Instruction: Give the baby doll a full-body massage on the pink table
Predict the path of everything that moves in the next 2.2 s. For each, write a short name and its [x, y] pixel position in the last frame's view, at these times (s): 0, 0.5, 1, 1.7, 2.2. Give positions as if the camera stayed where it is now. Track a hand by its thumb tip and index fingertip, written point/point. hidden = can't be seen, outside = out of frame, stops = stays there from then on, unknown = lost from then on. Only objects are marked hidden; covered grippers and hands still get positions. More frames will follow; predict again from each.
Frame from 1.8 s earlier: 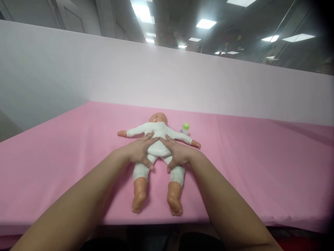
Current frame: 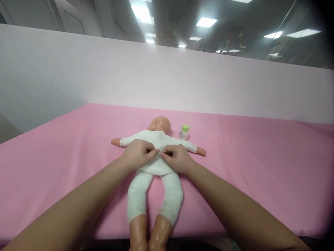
left hand: [158, 150]/[150, 158] [156, 151]/[155, 152] [156, 153]/[159, 141] [156, 154]/[160, 141] [156, 156]/[159, 137]
right hand: [162, 153]/[165, 159] [161, 152]/[163, 155] [165, 149]/[162, 145] [164, 150]/[161, 143] [163, 150]/[165, 137]

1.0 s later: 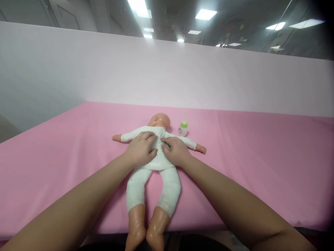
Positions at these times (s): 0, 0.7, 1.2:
right hand: [164, 145]/[161, 141] [162, 145]/[160, 140] [162, 146]/[163, 134]

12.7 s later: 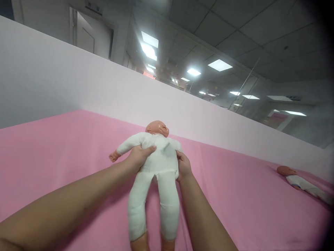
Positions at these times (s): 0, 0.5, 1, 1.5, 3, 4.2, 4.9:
baby doll with white cloth body: [158, 165] [154, 170] [153, 170] [153, 172] [156, 175] stops
right hand: [174, 147]/[164, 147] [163, 159]/[161, 156] [161, 160]/[165, 166] [164, 160]/[166, 163] [164, 173]/[157, 168] [158, 216]/[159, 175] [177, 218]/[163, 177]

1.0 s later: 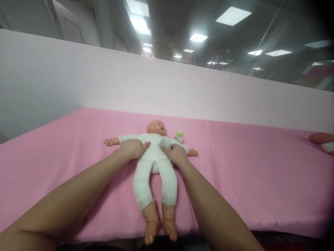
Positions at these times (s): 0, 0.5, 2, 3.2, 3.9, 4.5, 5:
left hand: [151, 142]/[141, 152] [150, 143]/[149, 141] [152, 151]/[151, 148] [147, 187]/[148, 153] [138, 192]/[146, 154] [143, 181]/[146, 152] [143, 188]/[147, 153]
right hand: [162, 146]/[168, 151] [164, 145]/[167, 148] [163, 158]/[155, 154] [160, 197]/[159, 160] [178, 199]/[163, 162] [164, 197]/[160, 162] [166, 196]/[160, 162]

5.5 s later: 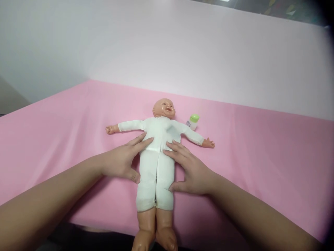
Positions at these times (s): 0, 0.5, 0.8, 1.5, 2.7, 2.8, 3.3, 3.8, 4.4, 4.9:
baby doll with white cloth body: [159, 149] [159, 149] [159, 149] [160, 149] [157, 157] stops
left hand: [140, 182]/[150, 137] [141, 182]/[151, 137] [142, 178]/[153, 143] [154, 201]/[166, 153] [155, 180]/[165, 161] [152, 178]/[161, 164] [155, 107]/[152, 105] [162, 105]/[161, 101] [158, 107]/[158, 103] [160, 108]/[159, 104]

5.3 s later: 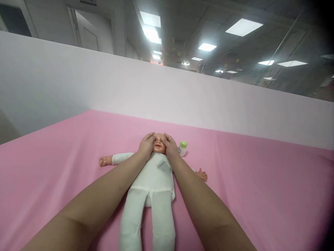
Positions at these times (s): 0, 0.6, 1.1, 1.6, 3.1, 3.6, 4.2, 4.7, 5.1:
baby doll with white cloth body: [151, 188] [151, 188] [150, 189] [151, 189] [151, 189] [151, 188] [153, 188] [152, 180] [152, 178]

